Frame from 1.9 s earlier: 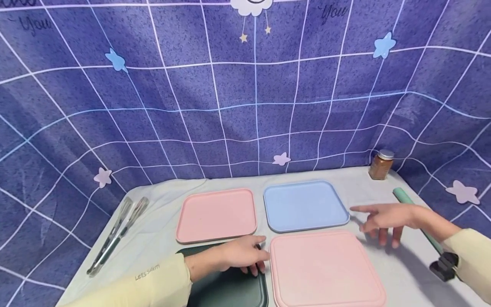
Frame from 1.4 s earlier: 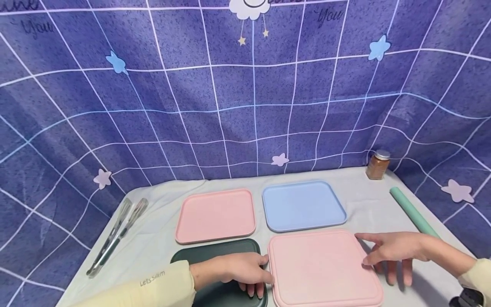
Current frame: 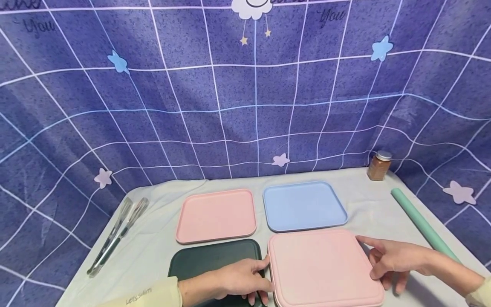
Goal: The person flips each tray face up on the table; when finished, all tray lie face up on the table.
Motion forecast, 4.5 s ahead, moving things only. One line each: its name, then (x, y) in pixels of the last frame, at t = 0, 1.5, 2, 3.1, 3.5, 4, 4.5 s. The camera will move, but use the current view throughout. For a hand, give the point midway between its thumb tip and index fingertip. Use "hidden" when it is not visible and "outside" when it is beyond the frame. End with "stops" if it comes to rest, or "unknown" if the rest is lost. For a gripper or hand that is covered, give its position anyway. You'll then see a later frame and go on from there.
pink plastic tray: (323, 267) (324, 261) (325, 258) (326, 257) (330, 258) (333, 259) (337, 259)
left hand: (269, 274) (275, 251) (279, 246) (284, 236) (292, 236) (297, 239) (303, 237)
right hand: (357, 254) (358, 254) (358, 254) (307, 215) (288, 202) (288, 211) (297, 209)

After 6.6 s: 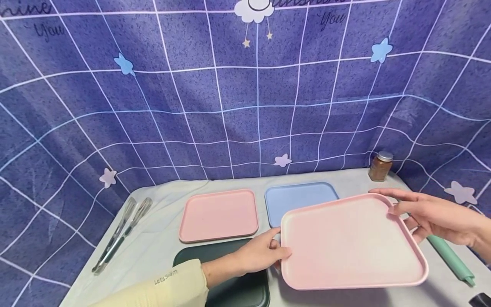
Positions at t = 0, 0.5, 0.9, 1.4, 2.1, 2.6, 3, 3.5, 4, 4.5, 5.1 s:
pink plastic tray: (350, 244) (341, 234) (333, 236) (333, 253) (333, 262) (332, 266) stops
left hand: (284, 238) (274, 224) (271, 223) (273, 235) (272, 252) (273, 260) stops
right hand: (377, 201) (376, 201) (373, 210) (376, 240) (370, 247) (367, 251) (365, 251) stops

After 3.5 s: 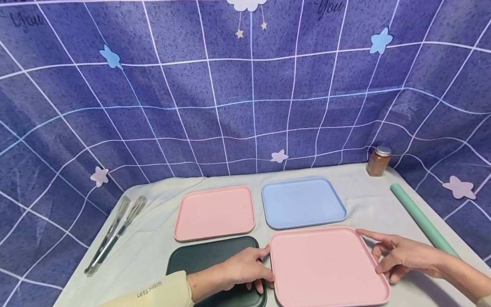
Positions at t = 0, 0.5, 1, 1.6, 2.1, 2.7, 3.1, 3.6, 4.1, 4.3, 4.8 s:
left hand: (269, 263) (268, 263) (268, 262) (268, 260) (242, 249) (168, 259) (157, 278) (157, 283) (156, 283) (157, 283) (148, 273)
right hand: (361, 248) (362, 249) (361, 249) (360, 248) (358, 237) (271, 258) (249, 259) (246, 265) (247, 273) stops

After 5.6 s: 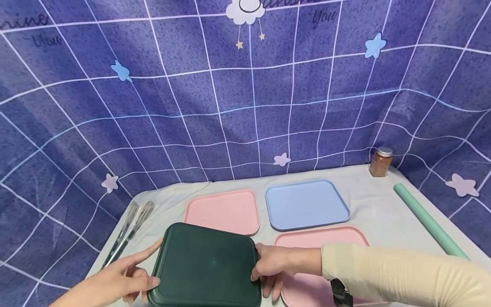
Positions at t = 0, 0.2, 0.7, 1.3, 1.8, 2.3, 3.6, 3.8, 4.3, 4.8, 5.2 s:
dark green tray: (206, 268) (205, 265) (206, 264) (212, 262) (214, 262) (219, 265) (238, 248) (234, 246) (228, 250) (223, 257) (219, 263)
left hand: (153, 257) (153, 253) (159, 250) (168, 248) (172, 254) (176, 258) (186, 261) (180, 257) (171, 256) (163, 263) (163, 262)
right hand: (246, 273) (244, 274) (240, 263) (184, 223) (176, 223) (183, 222) (256, 194) (257, 197) (262, 210) (261, 225) (263, 240)

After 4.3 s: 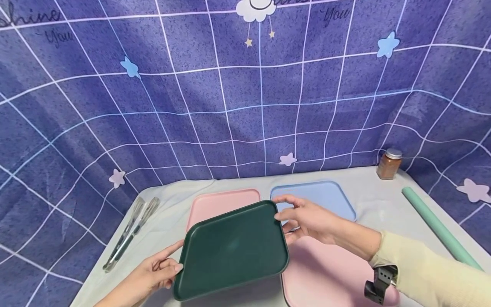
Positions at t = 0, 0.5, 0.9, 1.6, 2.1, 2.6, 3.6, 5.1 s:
dark green tray: (233, 249) (228, 256) (224, 262) (220, 269) (219, 275) (218, 279) (222, 276) (224, 275)
left hand: (177, 253) (168, 259) (169, 259) (164, 264) (163, 270) (164, 274) (170, 276) (171, 276)
right hand: (268, 210) (267, 225) (268, 241) (264, 251) (263, 259) stops

